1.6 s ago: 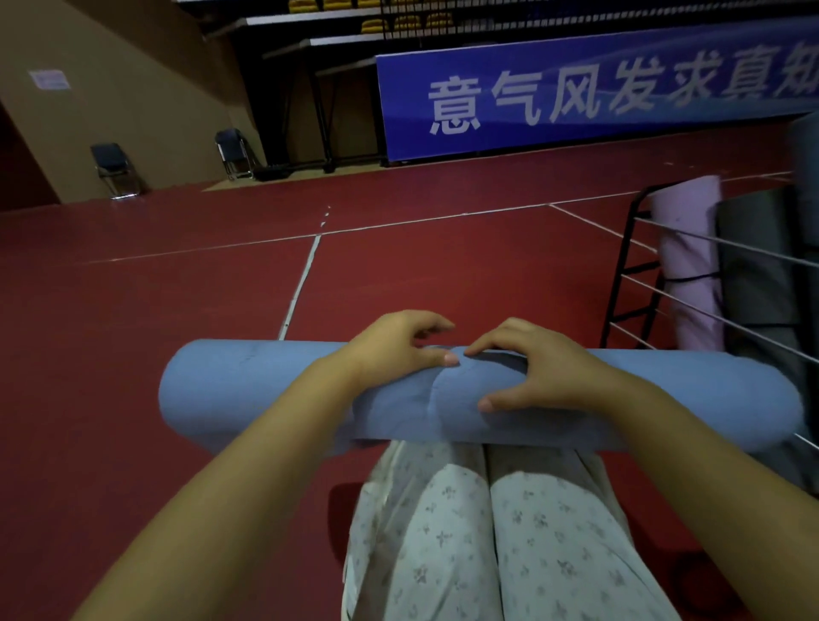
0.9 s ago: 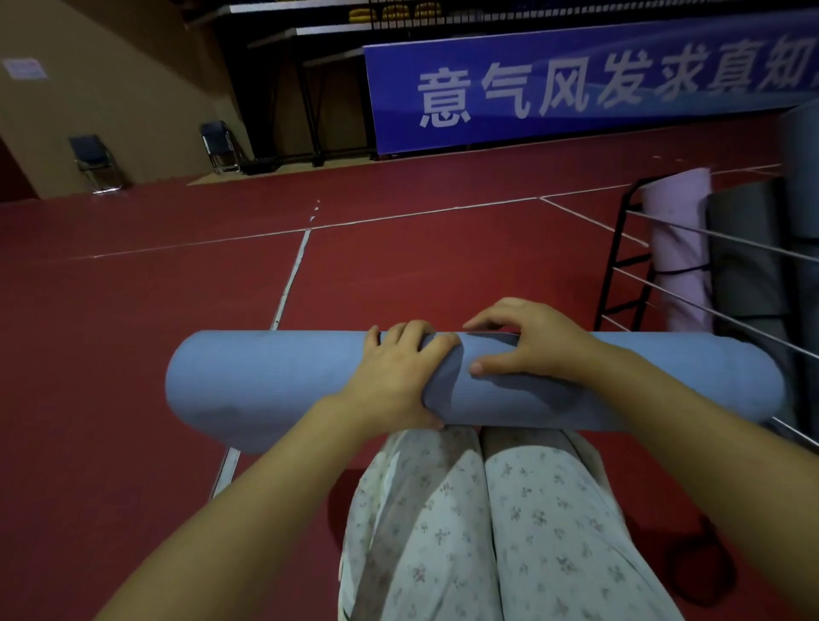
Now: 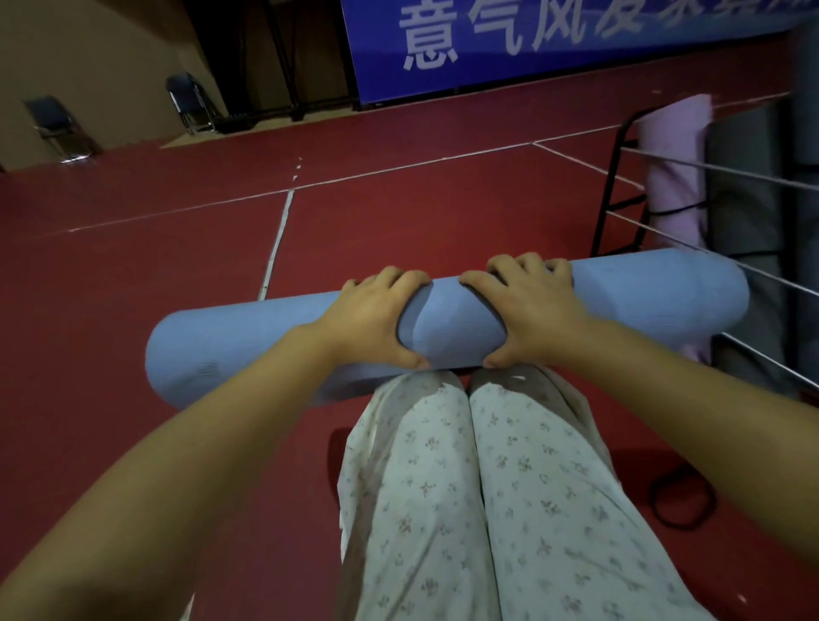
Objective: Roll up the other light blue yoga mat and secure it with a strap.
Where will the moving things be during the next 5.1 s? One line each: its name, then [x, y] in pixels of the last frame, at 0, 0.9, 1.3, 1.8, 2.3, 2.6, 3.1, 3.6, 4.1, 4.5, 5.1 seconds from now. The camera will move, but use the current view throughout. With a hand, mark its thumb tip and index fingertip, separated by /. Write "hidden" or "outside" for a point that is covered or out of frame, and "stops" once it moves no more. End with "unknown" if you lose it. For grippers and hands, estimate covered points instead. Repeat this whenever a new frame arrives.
light blue yoga mat: [448, 325] [461, 424] [445, 399] [446, 385] [432, 365] [427, 359] [434, 336] [432, 329] [432, 329] [443, 351] [450, 387]
left hand: [428, 366]/[427, 281] [439, 478]/[453, 366] [447, 428]/[463, 347] [442, 416]/[466, 332] [432, 348]/[452, 303] [432, 334]/[429, 313] [413, 403]/[414, 307] [416, 368]/[421, 286] [416, 374]/[416, 277] [406, 404]/[415, 299] [418, 412]/[439, 322]
right hand: [483, 363]/[461, 274] [523, 483]/[475, 361] [514, 415]/[465, 345] [506, 381]/[479, 314] [465, 390]/[434, 312] [469, 364]/[441, 305] [458, 324]/[441, 278] [464, 397]/[434, 300] [454, 370]/[415, 273] [450, 399]/[406, 290] [472, 425]/[420, 316]

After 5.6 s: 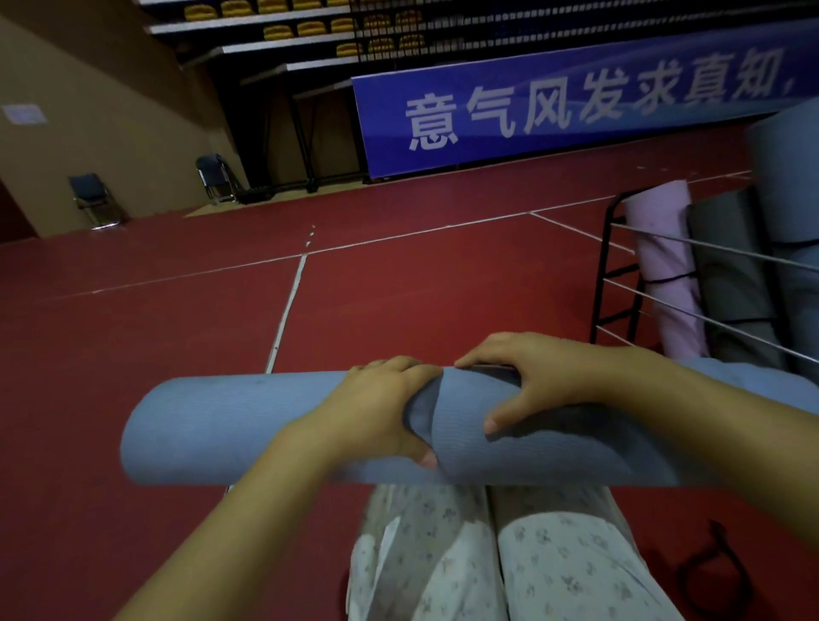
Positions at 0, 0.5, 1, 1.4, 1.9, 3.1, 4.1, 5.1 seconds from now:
light blue yoga mat: [463, 426] [459, 400] [472, 393] [423, 368] [408, 292] [439, 395] [451, 428] [533, 373]
left hand: [440, 465]/[447, 368] [441, 393]/[428, 341] [275, 450]/[313, 447] [269, 386]/[318, 370] [314, 281]/[368, 271] [365, 238]/[373, 203] [450, 315]/[411, 333] [551, 427]/[553, 400]
right hand: [479, 427]/[446, 361] [460, 439]/[438, 345] [454, 424]/[419, 352] [458, 409]/[401, 317] [423, 270]/[439, 205] [472, 230]/[455, 248] [450, 327]/[464, 320] [584, 456]/[590, 446]

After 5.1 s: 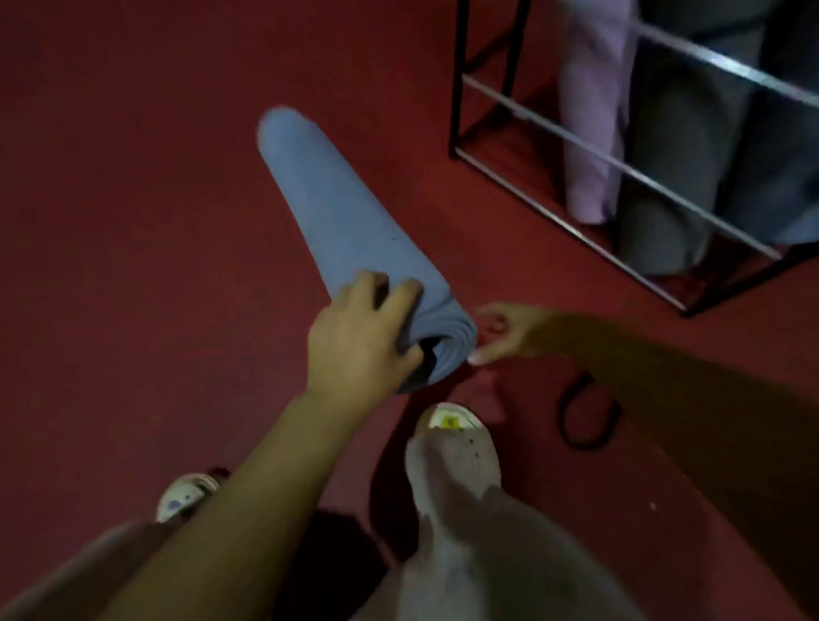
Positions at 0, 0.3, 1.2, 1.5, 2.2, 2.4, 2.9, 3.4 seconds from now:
light blue yoga mat: [363, 250] [369, 267] hidden hidden hidden hidden outside outside
black loop strap: [590, 411] [586, 403] hidden hidden hidden hidden hidden [192, 596]
left hand: [411, 353]/[409, 296] [414, 406]/[414, 353] unknown
right hand: [466, 359]/[471, 320] [542, 415]/[577, 406] unknown

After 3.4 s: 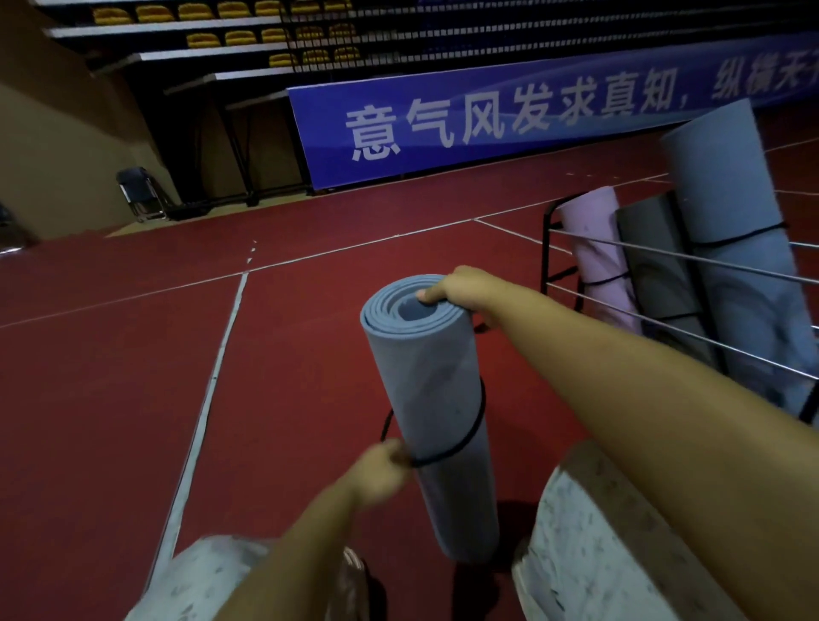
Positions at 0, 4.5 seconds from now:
light blue yoga mat: [442, 423] outside
black loop strap: [445, 448] outside
left hand: [398, 471]/[411, 468] outside
right hand: [418, 297]/[438, 295] outside

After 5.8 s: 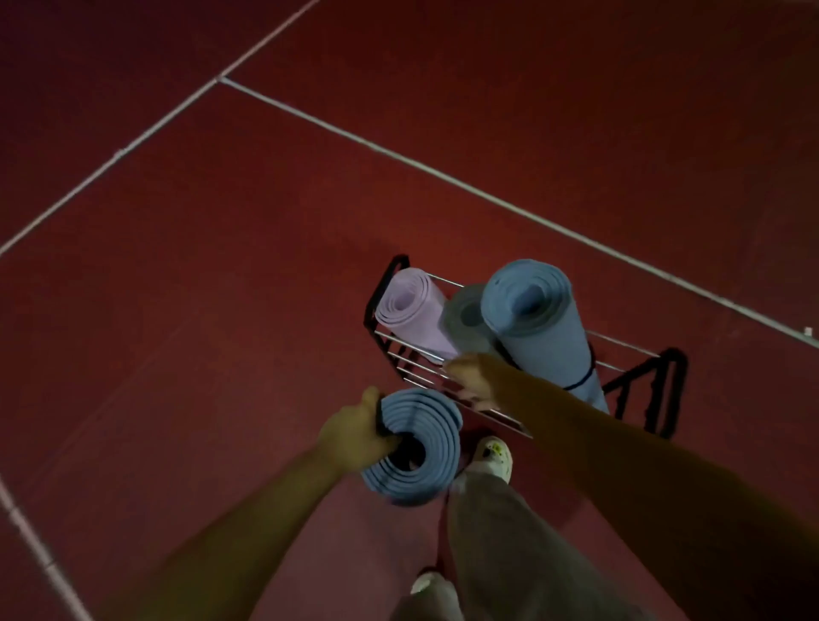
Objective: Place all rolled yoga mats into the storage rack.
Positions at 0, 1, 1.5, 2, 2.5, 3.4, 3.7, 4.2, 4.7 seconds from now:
light blue yoga mat: [416, 448] [414, 434] [435, 422] stops
black loop strap: hidden [420, 416] [436, 400] stops
lilac rolled yoga mat: [420, 318] [421, 326] [417, 328] [432, 331] [431, 325] [425, 317] [427, 311] [430, 311] [435, 308]
dark gray-green rolled yoga mat: [471, 323] [471, 323] [471, 323] [471, 323] [471, 323] [493, 333] [505, 339] [503, 329] [506, 337]
left hand: [403, 437]/[381, 407] [406, 441]/[420, 403] [392, 281]/[390, 282] [396, 284]/[395, 284] [394, 285]/[401, 287] [409, 289]/[403, 269] [413, 284]/[407, 267] [418, 290]/[409, 263] [423, 291]/[412, 263]
right hand: [440, 361]/[443, 365] [406, 295]/[435, 271] [413, 299]/[424, 287] [434, 300]/[443, 286] [433, 293]/[436, 271] [493, 320]/[514, 287] [513, 320]/[519, 295] [504, 310]/[510, 284] [507, 318]/[517, 295]

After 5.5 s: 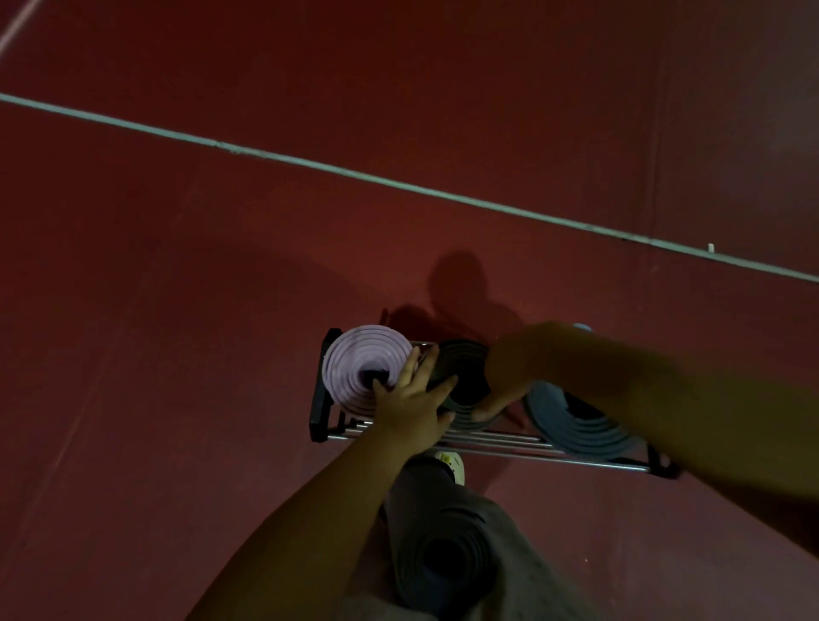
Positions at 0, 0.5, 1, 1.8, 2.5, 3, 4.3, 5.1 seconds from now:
light blue yoga mat: [433, 519] [433, 519] [433, 519] [433, 519] [433, 519] [433, 519] [346, 578] hidden
dark gray-green rolled yoga mat: [463, 384] [463, 386] [464, 385] [470, 387] [471, 385] [471, 387] [465, 414] [465, 414]
blue rolled yoga mat: [582, 407] [585, 397] [587, 386] [552, 419] [551, 414] [560, 420] [559, 439] [559, 439]
left hand: [452, 413]/[457, 374] [448, 412]/[453, 373] [451, 411]/[455, 373] [456, 415]/[464, 381] [456, 411]/[466, 375] [470, 414]/[471, 390] outside/[292, 605] unknown

